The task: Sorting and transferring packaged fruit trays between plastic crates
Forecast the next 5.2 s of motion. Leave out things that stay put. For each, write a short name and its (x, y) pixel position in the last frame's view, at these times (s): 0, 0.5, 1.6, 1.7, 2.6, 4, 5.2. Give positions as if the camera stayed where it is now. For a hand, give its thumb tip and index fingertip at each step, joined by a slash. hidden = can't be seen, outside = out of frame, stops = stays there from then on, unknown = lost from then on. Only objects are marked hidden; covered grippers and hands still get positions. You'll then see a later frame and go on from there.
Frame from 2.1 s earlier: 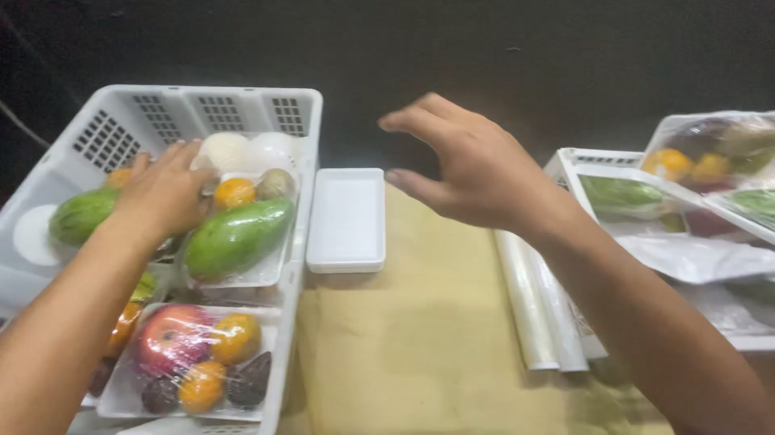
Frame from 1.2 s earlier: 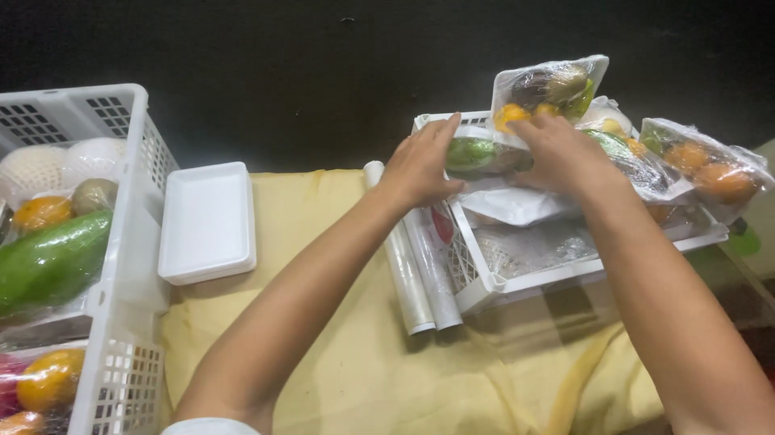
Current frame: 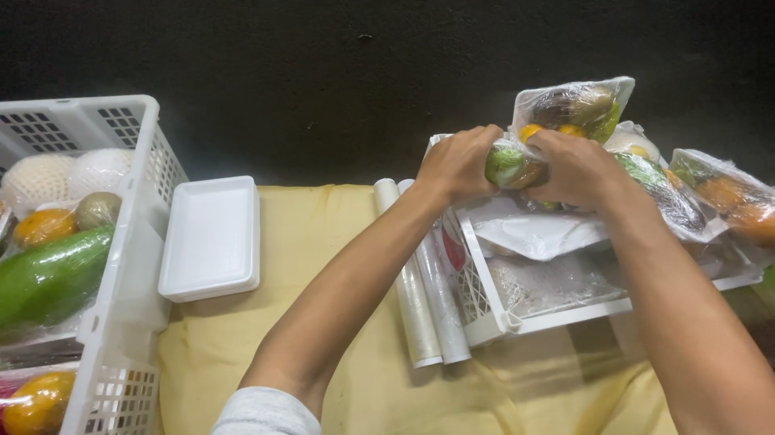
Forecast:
wrapped tray with green mango, two oranges and a dark fruit: (517, 167) (547, 160) (308, 304) (295, 324) (304, 331) (306, 339) (305, 330)
left hand: (488, 195)/(503, 143) (533, 184)/(555, 112) (293, 315)/(281, 254) (271, 319)/(278, 270) (273, 322)/(287, 280) (275, 332)/(290, 284) (279, 324)/(284, 281)
right hand: (531, 200)/(527, 149) (523, 187)/(549, 144) (292, 357)/(330, 266) (300, 347)/(316, 265) (372, 269)/(365, 278) (362, 271)/(350, 291) (365, 279)/(347, 286)

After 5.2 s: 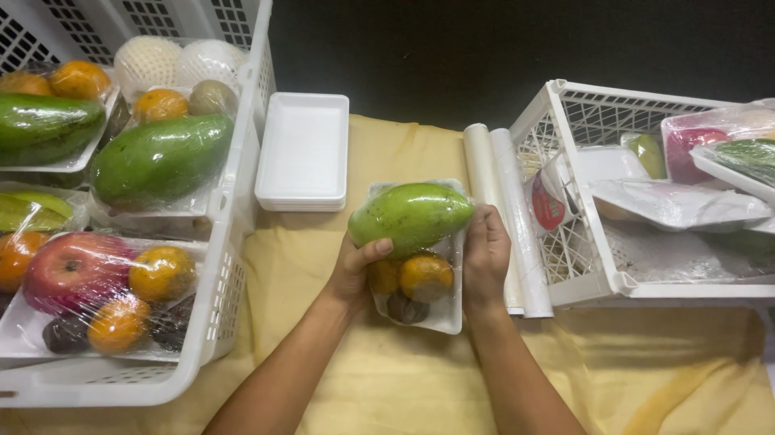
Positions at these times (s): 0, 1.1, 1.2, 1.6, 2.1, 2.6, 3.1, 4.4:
wrapped tray with green mango, two oranges and a dark fruit: (414, 254) (419, 254) (418, 255) (411, 243) (423, 243) (414, 261) (413, 262) (473, 209)
left hand: (408, 238)/(404, 200) (413, 236)/(405, 197) (407, 234)/(399, 198) (406, 221)/(387, 201) (365, 197)/(410, 182) (358, 199)/(366, 198) (357, 200)/(360, 199) (432, 267)/(434, 262)
right hand: (481, 214)/(457, 219) (460, 213)/(461, 207) (452, 213)/(450, 206) (472, 200)/(450, 196) (464, 206)/(437, 199) (448, 220)/(418, 217) (443, 221)/(412, 219) (536, 207)/(497, 180)

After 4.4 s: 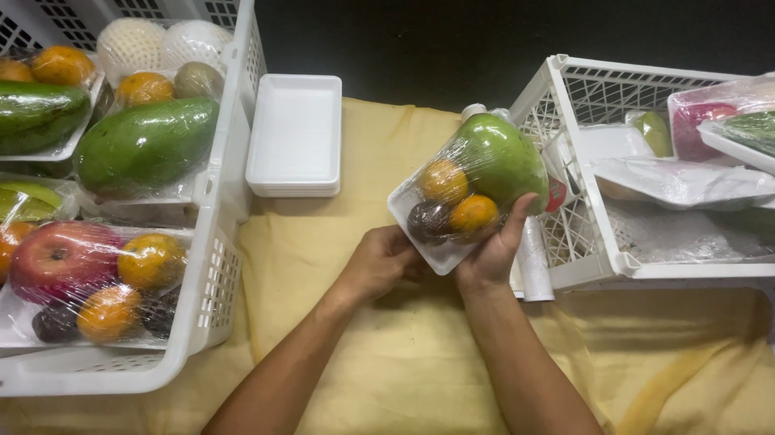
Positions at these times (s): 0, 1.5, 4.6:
wrapped tray with green mango, two oranges and a dark fruit: (470, 191) (401, 191) outside
left hand: (428, 251)/(431, 247) (344, 182)/(360, 176) outside
right hand: (534, 186)/(494, 159) (542, 194)/(468, 155) outside

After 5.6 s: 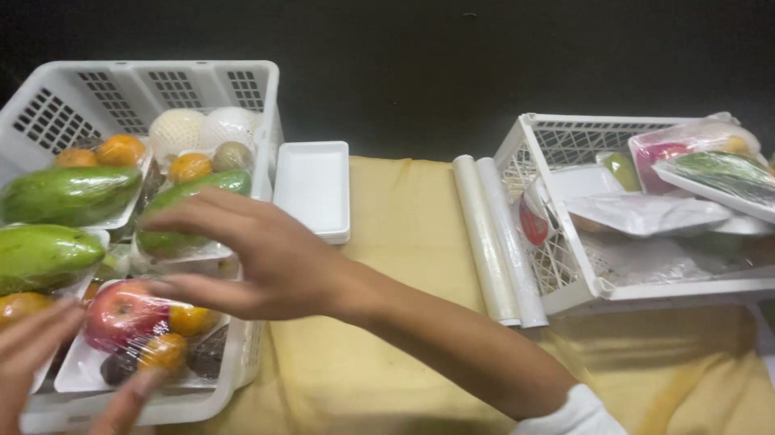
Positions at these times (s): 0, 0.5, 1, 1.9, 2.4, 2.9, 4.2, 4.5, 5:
wrapped tray with starfruit, two oranges and two dark fruits: (642, 215) (642, 215) (642, 215) (642, 215) (644, 212) (661, 201) (428, 252) (425, 258) (427, 262)
left hand: (180, 387)/(131, 316) (443, 395)/(431, 349) (429, 368)/(418, 335) (610, 257)/(624, 196) (611, 222)/(610, 211) (630, 210)/(651, 186) (362, 240)/(373, 222) (364, 243)/(373, 238) (366, 244)/(375, 248)
right hand: (161, 289)/(145, 225) (463, 367)/(462, 335) (477, 393)/(478, 356) (678, 267)/(702, 201) (682, 237)/(675, 194) (687, 234)/(706, 192) (466, 243)/(471, 217) (470, 248)/(467, 218) (474, 255)/(468, 224)

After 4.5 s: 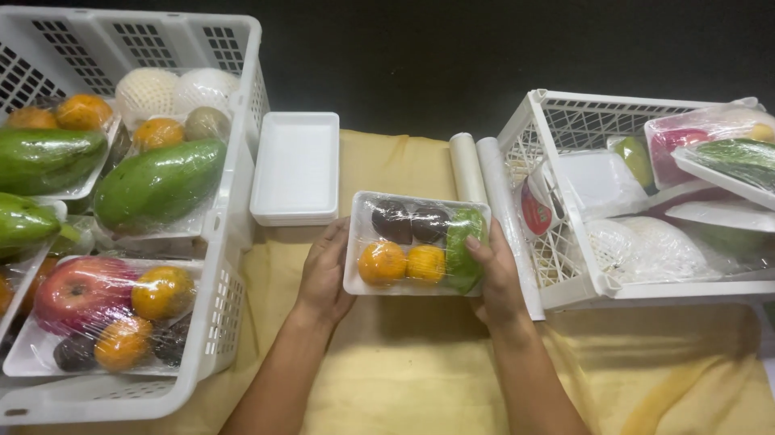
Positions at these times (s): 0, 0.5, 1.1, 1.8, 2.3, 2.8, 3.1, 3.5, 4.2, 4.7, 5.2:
wrapped tray with starfruit, two oranges and two dark fruits: (418, 244) (420, 249) (418, 252) (425, 221) (405, 215) (424, 216) (412, 221) (412, 222) (408, 214) (387, 228) (379, 247)
left hand: (352, 224)/(363, 219) (354, 226)/(363, 231) (363, 237)/(368, 216) (417, 277)/(407, 219) (373, 242)/(378, 201) (386, 240)/(392, 224) (379, 237)/(383, 233) (380, 236)/(383, 234) (371, 241)/(378, 204) (350, 226)/(334, 190) (372, 233)/(355, 210)
right hand: (467, 237)/(467, 203) (471, 244)/(467, 209) (471, 242)/(466, 204) (486, 239)/(484, 208) (430, 250)/(445, 219) (479, 229)/(442, 222) (472, 228)/(431, 227) (469, 235)/(429, 226) (425, 250)/(444, 227) (410, 271)/(432, 239) (434, 264)/(405, 247)

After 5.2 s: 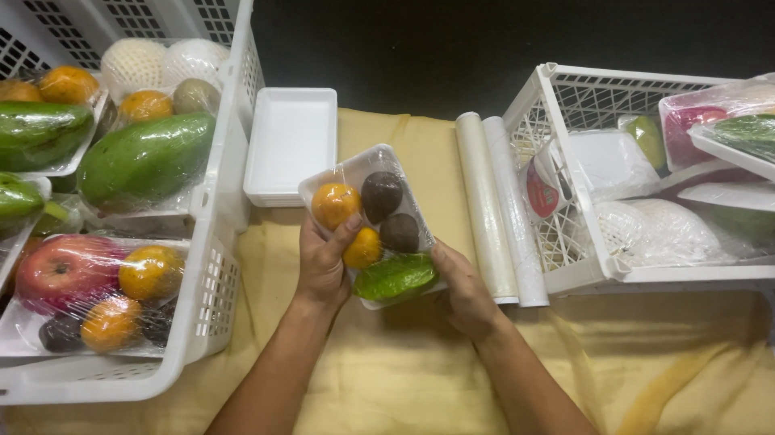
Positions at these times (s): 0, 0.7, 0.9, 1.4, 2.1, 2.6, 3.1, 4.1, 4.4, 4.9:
wrapped tray with starfruit, two oranges and two dark fruits: (373, 227) (402, 261) (384, 236) (374, 208) (173, 347) outside (50, 286) (80, 276) (91, 279) (182, 270)
left hand: (365, 213)/(347, 188) (408, 240)/(391, 208) (374, 211)/(364, 192) (333, 212)/(323, 168) (123, 415)/(17, 297) outside (50, 364)/(14, 307) (98, 261)/(30, 176) (118, 263)/(13, 164) (514, 401)/(517, 318)
right hand: (431, 245)/(401, 228) (438, 244)/(419, 207) (449, 237)/(411, 209) (457, 221)/(433, 237) (295, 170)/(285, 176) outside/(3, 117) (19, 207)/(87, 186) (93, 136)/(115, 114) (344, 191)/(339, 132) (751, 200)/outside

